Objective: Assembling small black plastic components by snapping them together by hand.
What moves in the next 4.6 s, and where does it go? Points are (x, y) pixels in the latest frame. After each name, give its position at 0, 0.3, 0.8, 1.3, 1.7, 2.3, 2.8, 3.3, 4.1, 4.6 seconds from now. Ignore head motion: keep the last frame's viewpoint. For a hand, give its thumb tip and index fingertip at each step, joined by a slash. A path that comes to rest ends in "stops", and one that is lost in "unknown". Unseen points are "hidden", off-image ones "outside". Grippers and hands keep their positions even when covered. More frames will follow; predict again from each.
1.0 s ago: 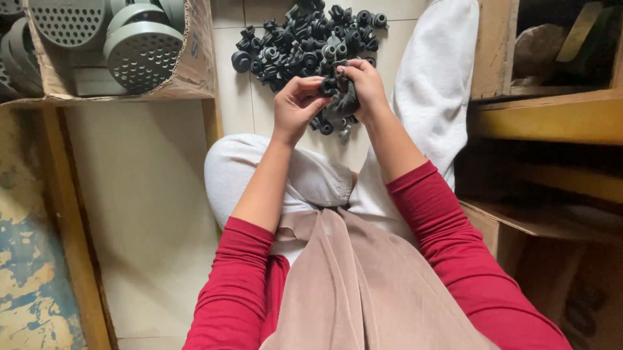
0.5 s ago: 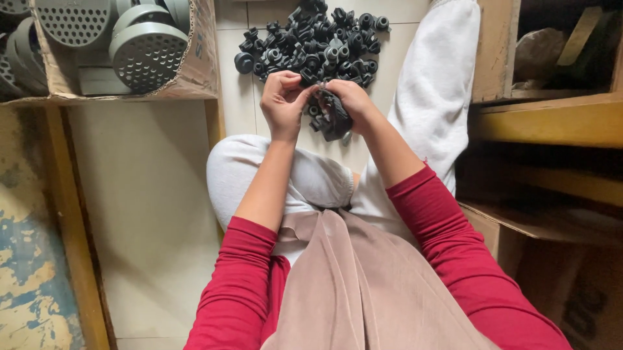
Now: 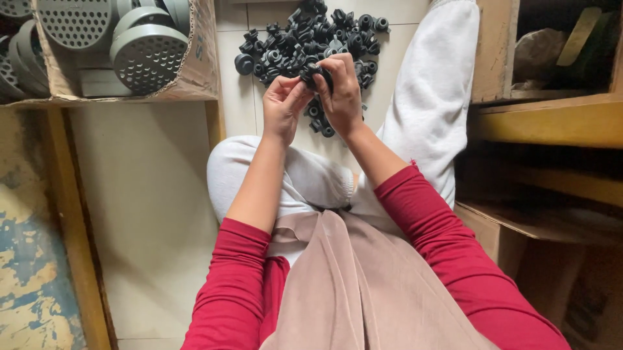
dark gray cloth: (322, 82) (337, 95) (337, 102) (353, 106) (327, 117) (320, 110) (347, 98) (320, 91) (325, 86) (335, 120)
small black plastic component: (309, 78) (307, 79) (324, 90) (313, 92) (315, 95) (307, 84) (288, 48) outside hidden hidden
left hand: (303, 85)/(298, 83) (301, 85)/(301, 80) (317, 93)/(321, 84) (306, 97)/(311, 84) (312, 100)/(308, 92) (304, 88)/(304, 77) (289, 53)/(281, 47) outside (305, 48)/(297, 11) (336, 108)/(331, 81)
right hand: (317, 73)/(320, 66) (343, 55)/(341, 58) (343, 64)/(341, 72) (360, 65)/(363, 66) (326, 97)/(327, 91) (321, 89)/(323, 81) (374, 59)/(348, 69) (332, 83)/(324, 58) (333, 71)/(317, 55) (333, 110)/(326, 106)

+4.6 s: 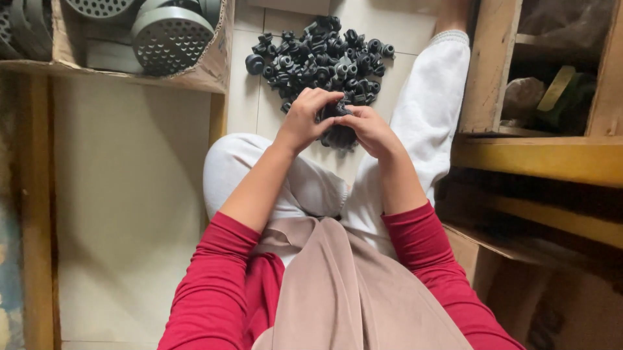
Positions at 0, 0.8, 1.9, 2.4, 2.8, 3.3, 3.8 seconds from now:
dark gray cloth: (339, 132) (339, 104) (344, 92) (375, 101) (366, 105) (358, 117) (359, 109)
left hand: (343, 120)/(343, 95) (343, 114)/(339, 103) (330, 103)/(327, 91) (318, 139)/(312, 121) (309, 134)/(316, 133) (329, 106)/(330, 90) (338, 111)/(339, 93)
right hand: (338, 122)/(331, 118) (342, 102)/(339, 92) (341, 109)/(345, 74) (367, 92)/(366, 91) (401, 81)/(365, 87) (362, 86)/(344, 96) (379, 80)/(358, 84)

